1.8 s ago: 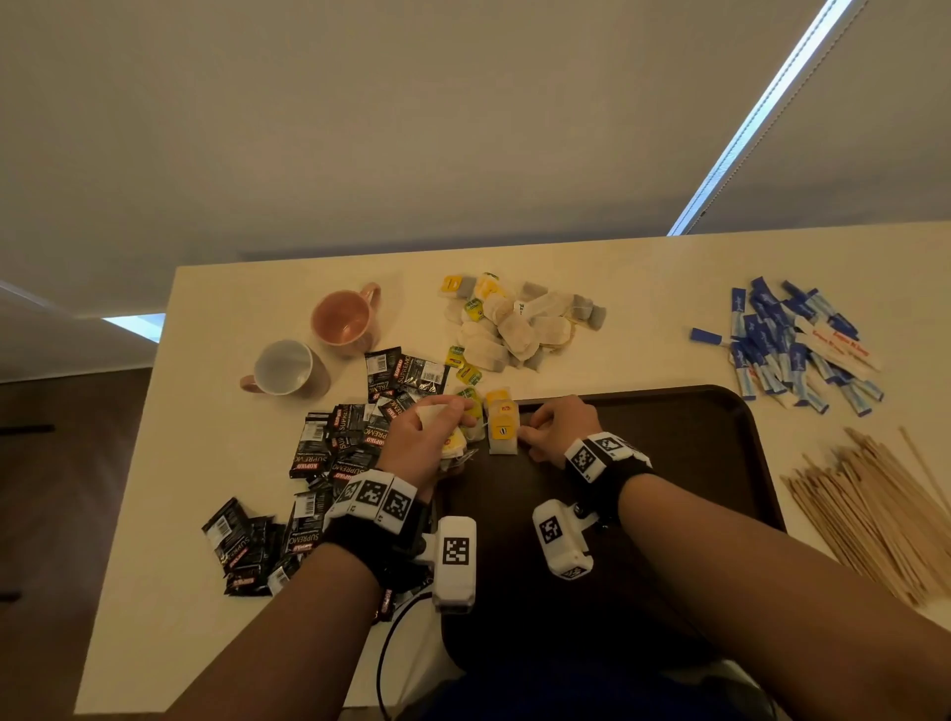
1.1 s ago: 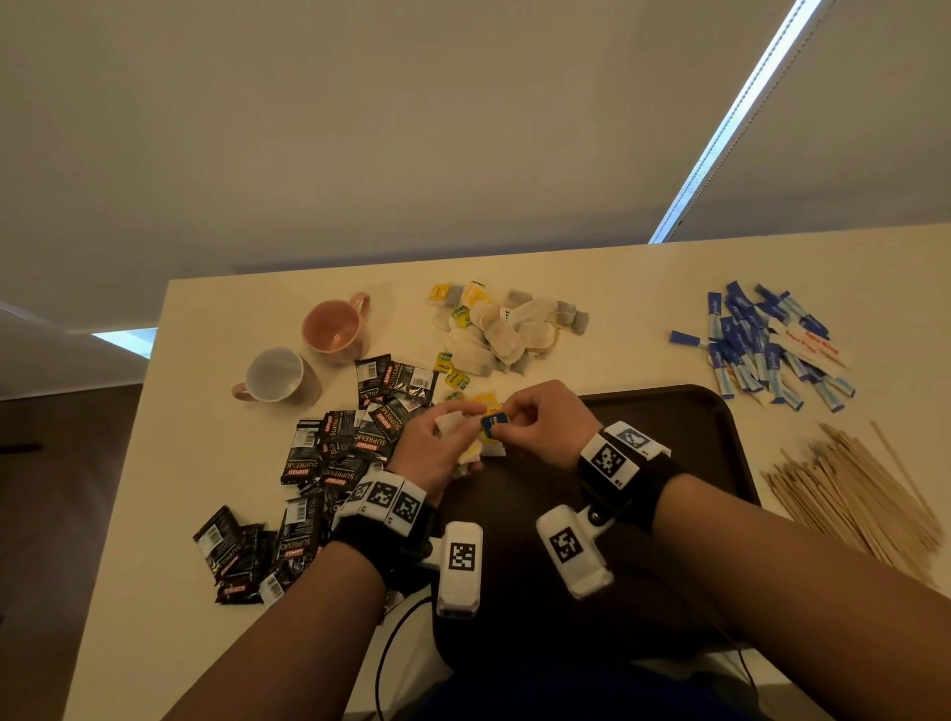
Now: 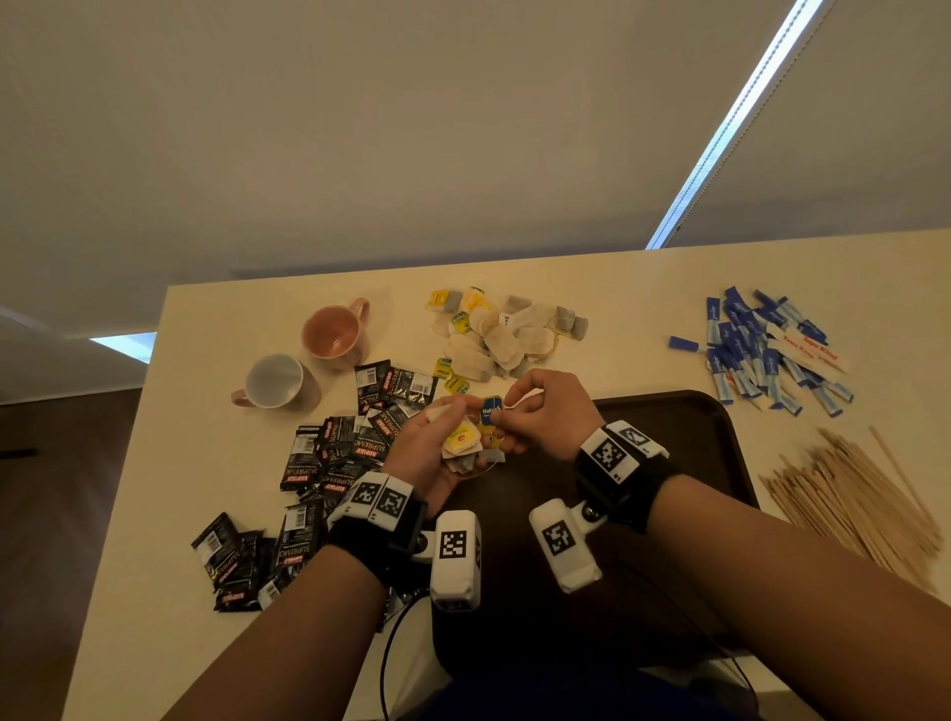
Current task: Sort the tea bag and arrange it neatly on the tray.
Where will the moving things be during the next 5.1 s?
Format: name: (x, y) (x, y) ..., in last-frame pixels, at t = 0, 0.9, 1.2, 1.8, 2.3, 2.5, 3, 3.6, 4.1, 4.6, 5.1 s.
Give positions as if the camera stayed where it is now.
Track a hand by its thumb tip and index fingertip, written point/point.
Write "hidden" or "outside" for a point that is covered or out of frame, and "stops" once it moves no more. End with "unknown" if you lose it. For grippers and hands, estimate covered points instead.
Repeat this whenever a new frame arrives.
bunch of tea bags: (459, 444) (455, 449) (444, 447) (430, 454) (435, 455) (436, 455) (434, 453) (429, 455) (430, 453) (445, 440) (441, 447)
tea bag with yellow tag: (462, 437) (467, 396) (526, 396) (494, 458) (493, 457) stops
tea bag with yellow Relax tag: hidden (456, 440) (443, 438) (427, 444) (433, 446) (434, 446) (432, 445) (427, 446) (429, 446) (451, 428) (454, 413)
tea bag with blue tag: (492, 407) (475, 410) (469, 411) (451, 418) (457, 420) (459, 420) (457, 419) hidden hidden hidden hidden
left hand: (462, 401)/(483, 403) (429, 382)/(480, 405) (418, 384)/(472, 407) (406, 391)/(457, 411) (411, 391)/(462, 413) (412, 393)/(464, 414) (413, 391)/(462, 413) (408, 394)/(459, 414) (408, 394)/(459, 413) (416, 383)/(472, 396) (411, 390)/(467, 405)
right hand: (493, 415)/(507, 405) (482, 395)/(479, 371) (523, 397)/(524, 391) (499, 457)/(502, 448) (493, 455)/(508, 457) (489, 469)/(506, 466) (487, 462)/(500, 471) (489, 442)/(501, 443) (505, 433)/(504, 433) (453, 441)/(442, 415) (479, 386)/(470, 392)

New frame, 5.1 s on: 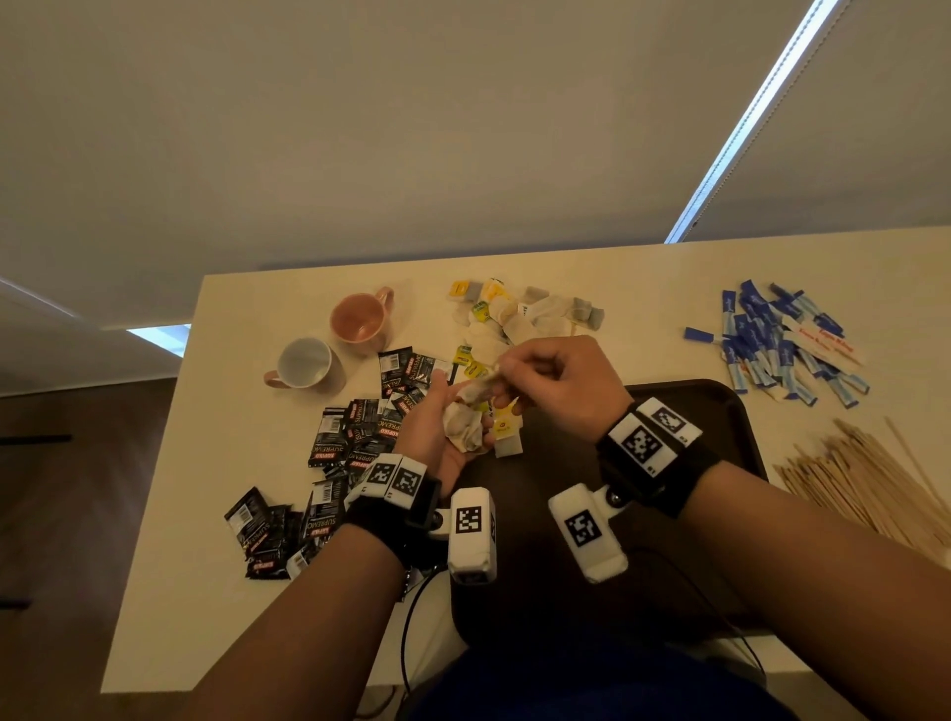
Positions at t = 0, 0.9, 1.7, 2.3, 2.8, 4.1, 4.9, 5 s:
bunch of tea bags: (464, 425) (441, 431) (443, 432) (443, 431) (443, 430) (476, 422) stops
tea bag with yellow Relax tag: (478, 388) (508, 448) stops
tea bag with green tag: hidden hidden hidden hidden hidden (473, 414) (527, 374) (534, 368)
tea bag with blue tag: hidden (459, 400) (465, 399) (466, 398) (467, 396) hidden (484, 388) (487, 386)
left hand: (436, 370)/(488, 387) (420, 378)/(466, 393) (423, 377)/(467, 394) (423, 377)/(469, 393) (424, 376)/(468, 393) (448, 367)/(503, 379) (474, 395)/(487, 382) (473, 407)/(487, 381)
right hand: (503, 363)/(494, 369) (510, 440)/(504, 430) (521, 442)/(528, 439) (520, 459)/(526, 459) (513, 450)/(531, 455) (493, 420)/(483, 413) (551, 337)/(532, 333) (559, 330)/(540, 326)

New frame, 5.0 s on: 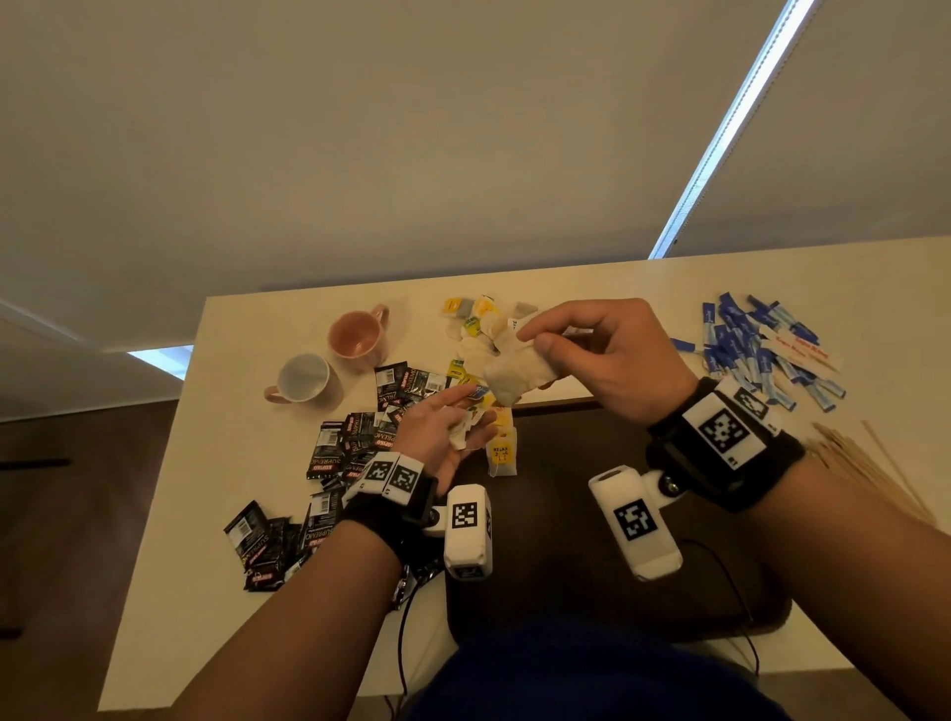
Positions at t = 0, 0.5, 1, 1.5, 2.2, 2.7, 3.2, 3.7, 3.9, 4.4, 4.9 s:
tea bag with green tag: (517, 372) (554, 393) (523, 403) (519, 381) (524, 361) (529, 358) (534, 385) (526, 404) (522, 397) (513, 393) (472, 409)
tea bag with blue tag: (477, 395) (494, 386) (506, 371) (505, 357) hidden hidden hidden hidden hidden hidden (454, 378)
left hand: (464, 415)/(477, 390) (484, 378)/(491, 382) (510, 380)/(509, 377) (530, 389)/(517, 365) (503, 345)/(510, 342) (506, 341)/(514, 339) (512, 370)/(523, 370) (508, 391)/(514, 388) (508, 388)/(513, 387) (496, 381)/(504, 386) (448, 359)/(455, 378)
right hand: (539, 337)/(521, 333) (544, 373)/(537, 361) (535, 391)/(535, 385) (537, 377)/(521, 371) (520, 423)/(511, 420) (535, 455)/(508, 438) (550, 374)/(542, 376) (540, 350)/(536, 344) (537, 365)/(527, 365) (528, 389)/(529, 382) (498, 402)/(495, 395)

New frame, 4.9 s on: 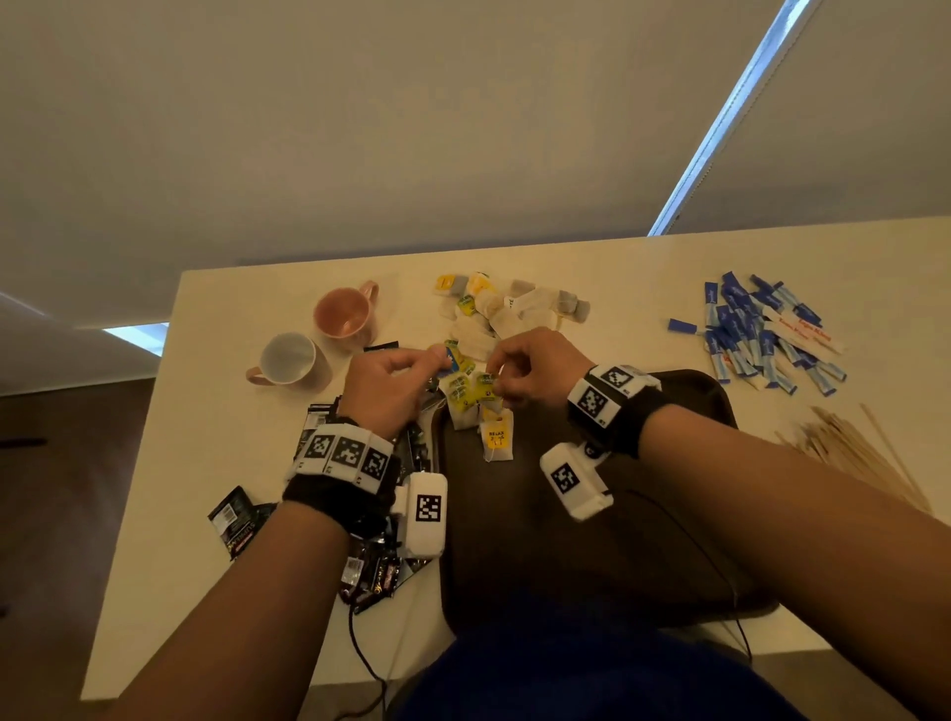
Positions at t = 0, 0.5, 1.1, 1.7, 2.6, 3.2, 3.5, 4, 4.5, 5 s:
tea bag with green tag: (468, 394) (455, 398) (456, 414) stops
left hand: (443, 341)/(451, 362) (434, 343)/(447, 366) (431, 348)/(447, 368) (423, 346)/(438, 364) (426, 346)/(442, 365) (426, 346)/(442, 364) (428, 344)/(443, 362) (427, 343)/(443, 363) (431, 348)/(447, 368) (431, 351)/(447, 369)
right hand: (495, 387)/(492, 379) (464, 421)/(463, 418) (461, 398)/(469, 366) (453, 404)/(458, 387) (465, 431)/(477, 429) (462, 426)/(477, 426) (460, 428)/(476, 428) (460, 430)/(473, 429) (499, 403)/(509, 408) (505, 429)/(509, 402)

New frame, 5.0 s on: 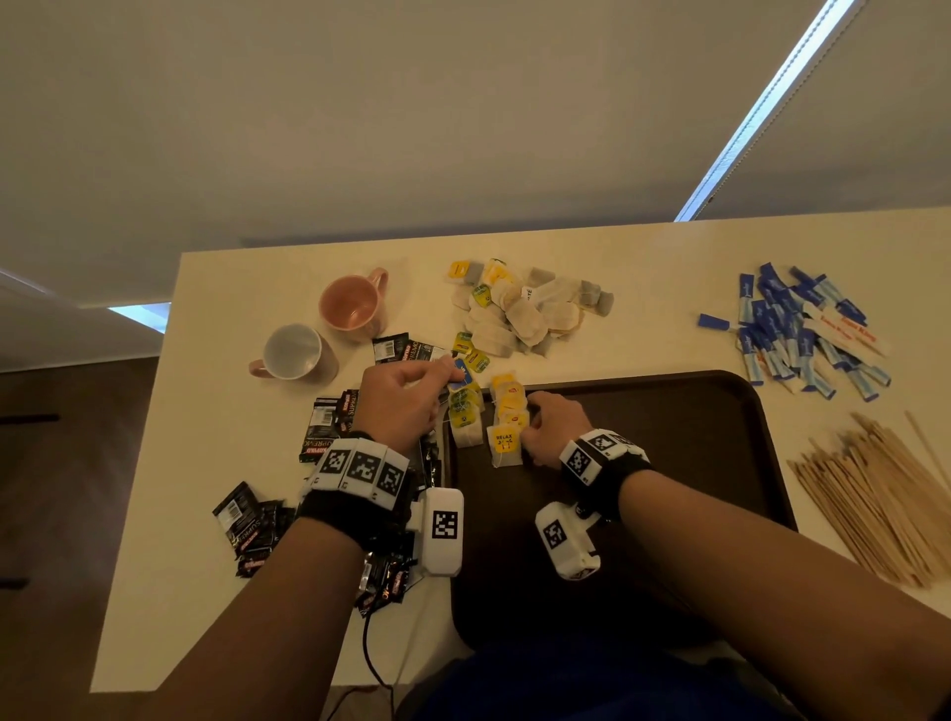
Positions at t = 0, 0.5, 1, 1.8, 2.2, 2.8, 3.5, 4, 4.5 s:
bunch of tea bags: hidden hidden hidden (468, 415) (484, 413) (513, 404) (481, 401) hidden hidden
tea bag with blue tag: (459, 372) (460, 370) (460, 370) (495, 380) (516, 401) (519, 417) (589, 410) (584, 398) (570, 403)
left hand: (445, 351)/(462, 371) (446, 348)/(463, 369) (447, 351)/(464, 372) (468, 378)/(495, 383) (481, 413)/(499, 368) (504, 421)/(530, 365) (472, 380)/(490, 373) (553, 393)/(570, 405) (551, 401)/(551, 405)
right hand: (520, 430)/(525, 400) (519, 429)/(522, 436) (512, 464)/(518, 464) (504, 377)/(508, 377) (551, 401)/(552, 388) (532, 450)/(525, 444) (633, 391)/(631, 383) (607, 390)/(605, 385) (629, 369)/(625, 361)

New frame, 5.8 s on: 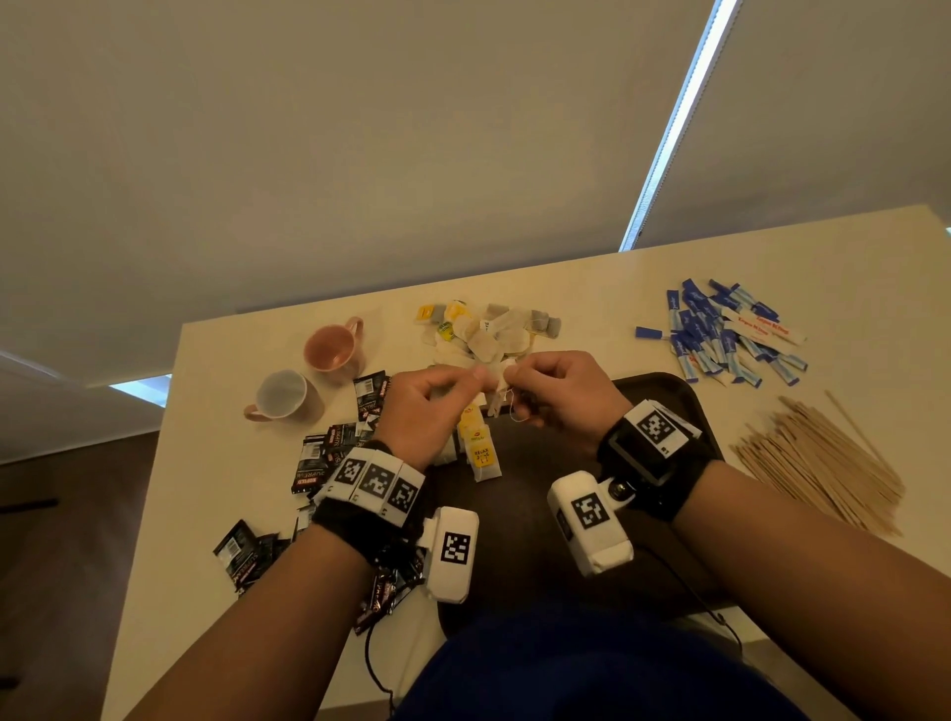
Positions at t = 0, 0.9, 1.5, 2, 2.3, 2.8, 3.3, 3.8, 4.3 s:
tea bag with blue tag: (498, 388) (508, 396) (499, 404) (496, 393) (486, 379) (480, 346) (507, 345) (503, 388) (502, 395)
left hand: (478, 370)/(490, 377) (495, 388)/(493, 378) (492, 398)/(485, 395) (487, 378)/(492, 373) (477, 362)/(481, 355) (475, 328)/(475, 318) (491, 330)/(490, 323) (496, 365)/(498, 354) (491, 376)/(489, 374)
right hand: (508, 371)/(507, 390) (507, 388)/(506, 390) (506, 378)/(508, 373) (505, 393)/(505, 385) (537, 399)/(530, 399) (528, 439)/(514, 429) (510, 437)/(504, 437) (526, 362)/(520, 343) (516, 357)/(507, 352)

